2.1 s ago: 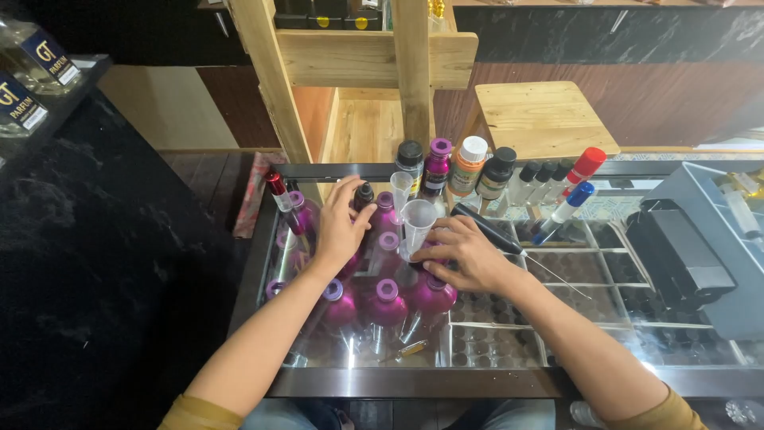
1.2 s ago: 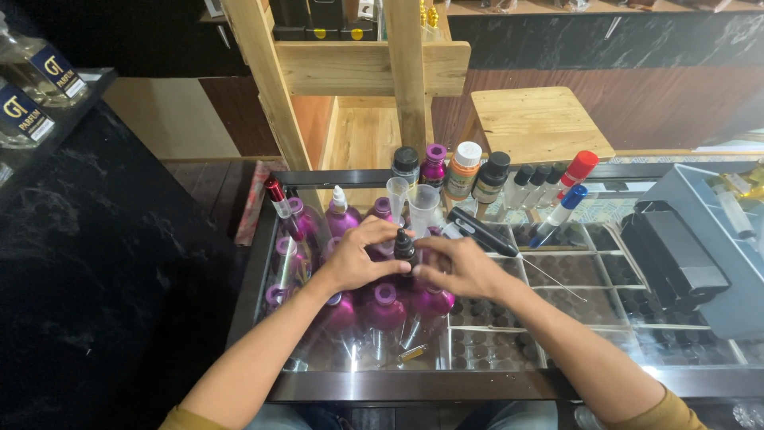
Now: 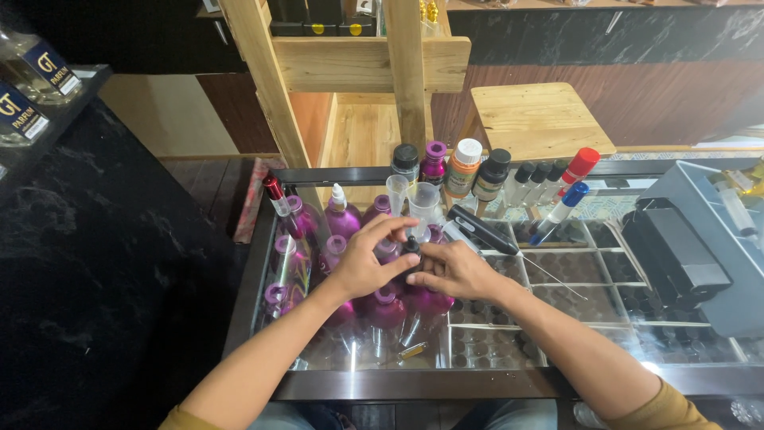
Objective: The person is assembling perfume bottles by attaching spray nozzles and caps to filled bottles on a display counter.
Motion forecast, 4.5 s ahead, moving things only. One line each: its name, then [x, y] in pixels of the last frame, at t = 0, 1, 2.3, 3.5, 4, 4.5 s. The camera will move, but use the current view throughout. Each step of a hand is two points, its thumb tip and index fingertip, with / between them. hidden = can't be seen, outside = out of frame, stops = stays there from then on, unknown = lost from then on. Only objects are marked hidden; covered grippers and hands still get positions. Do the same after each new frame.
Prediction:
black dropper cap with pipette: [412, 244] [410, 243] [408, 242] [376, 199] stops
left hand: [419, 260]/[417, 223] [415, 253]/[414, 227] [415, 241]/[417, 236] [367, 205]/[364, 196] [368, 206]/[367, 199] [368, 206]/[367, 202]

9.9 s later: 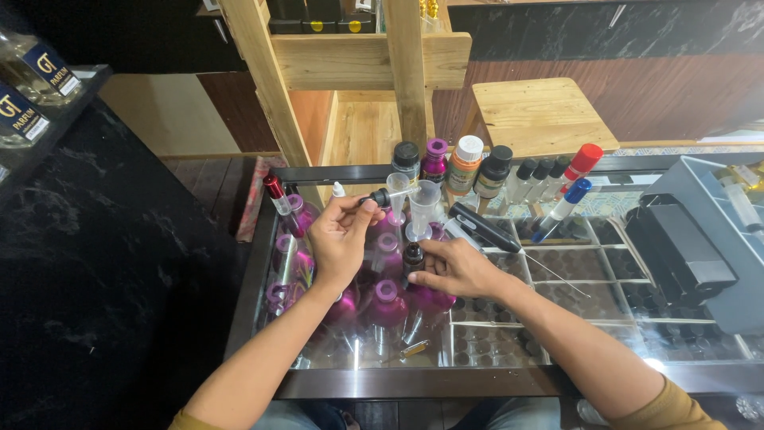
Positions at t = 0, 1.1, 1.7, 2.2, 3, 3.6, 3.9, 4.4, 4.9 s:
black dropper cap with pipette: [378, 197] [379, 197] [376, 196] [378, 198] [367, 203] [384, 230] [389, 227] [406, 237] [412, 246]
left hand: [370, 204]/[367, 196] [369, 203]/[366, 198] [368, 202]/[365, 195] [371, 203]/[368, 198] [357, 199]/[361, 196] [385, 218]/[379, 219] [397, 221]/[389, 217] [412, 237]/[409, 229] [415, 242]/[414, 240]

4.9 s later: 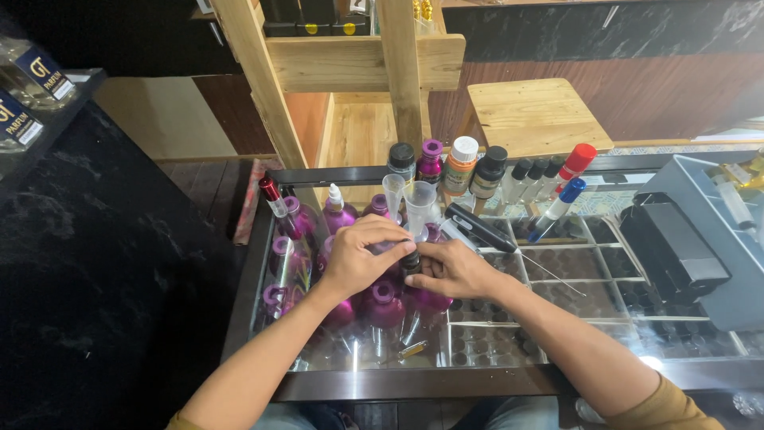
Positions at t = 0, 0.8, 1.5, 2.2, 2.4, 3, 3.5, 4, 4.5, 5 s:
black dropper cap with pipette: [407, 247] [374, 205] [374, 199] [373, 202] [371, 199] [374, 198] [362, 216] [375, 232] [382, 236] [406, 245]
left hand: [411, 243]/[409, 242] [365, 205]/[364, 196] [368, 204]/[365, 196] [366, 202]/[363, 197] [365, 201]/[361, 195] [367, 202]/[364, 198] [355, 208]/[359, 209] [369, 221]/[368, 223] [383, 226]/[376, 229] [412, 248]/[414, 237]
right hand: [410, 280]/[419, 273] [415, 280]/[411, 264] [415, 281]/[408, 261] [414, 281]/[408, 262] [415, 280]/[408, 262] [414, 281]/[409, 262] [414, 281]/[409, 262] [414, 281]/[409, 264] [414, 281]/[409, 263] [412, 281]/[420, 272]

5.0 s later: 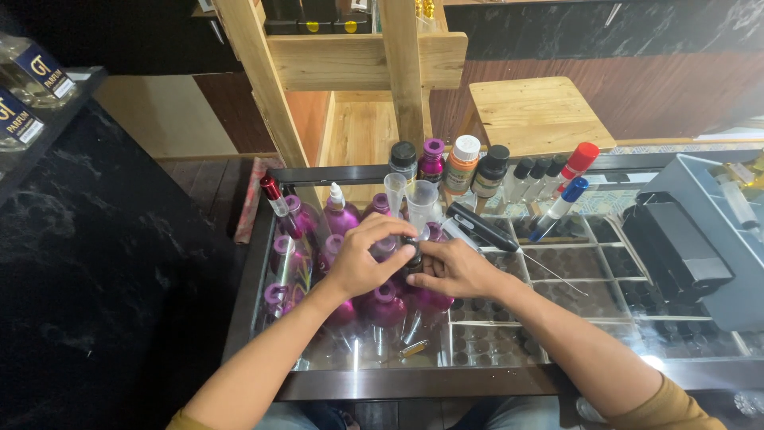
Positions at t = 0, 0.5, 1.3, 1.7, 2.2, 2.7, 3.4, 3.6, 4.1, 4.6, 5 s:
small dark glass bottle: [412, 264] [414, 265] [414, 264] [414, 266] [414, 266] [413, 265] [409, 258] [373, 223] [357, 200] stops
black dropper cap with pipette: [408, 244] [411, 247] [412, 249] [409, 250] [411, 248] [410, 248] [410, 245] [375, 210] [356, 186] stops
left hand: [414, 247]/[417, 236] [417, 256]/[420, 241] [413, 256]/[423, 245] [421, 260]/[421, 244] [418, 259]/[421, 244] [418, 261]/[417, 244] [417, 265]/[413, 244] [392, 226]/[379, 209] [362, 204]/[352, 181] [371, 206]/[360, 210] [408, 253]/[401, 212]
right hand: [414, 280]/[422, 271] [413, 281]/[422, 272] [414, 281]/[420, 271] [414, 282]/[419, 272] [415, 280]/[420, 271] [415, 280]/[420, 272] [412, 281]/[413, 268] [413, 270]/[404, 242] [413, 267]/[403, 249] [424, 246]/[431, 248] [430, 245]/[432, 231]

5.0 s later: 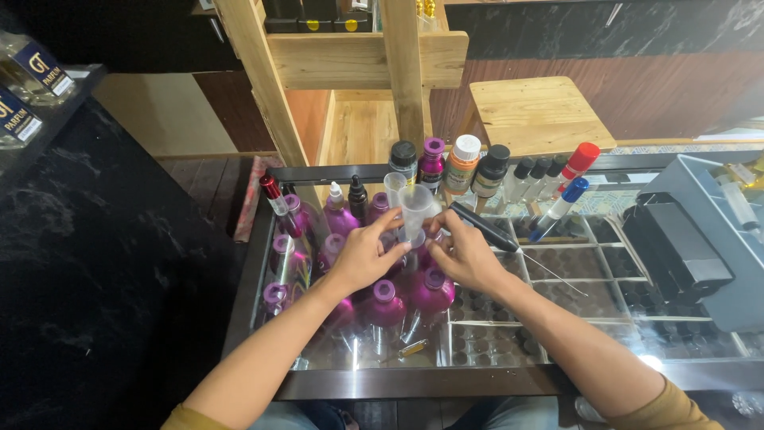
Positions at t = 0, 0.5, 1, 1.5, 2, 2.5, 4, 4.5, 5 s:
large clear plastic measuring cylinder: [414, 215] [409, 226] [404, 233] [378, 241] [378, 250] [382, 255] stops
black handheld electric mixer: [485, 228] [473, 219] [477, 212] [492, 201] [498, 197] [469, 206] stops
left hand: [408, 252]/[401, 211] [409, 244]/[401, 219] [410, 243]/[410, 214] [371, 235]/[399, 226] [377, 241]/[401, 240] [390, 249]/[407, 247] stops
right hand: [429, 243]/[431, 230] [470, 219]/[478, 208] [464, 217]/[471, 204] [516, 185]/[495, 183] [526, 183]/[508, 180] [493, 192]/[480, 187] stops

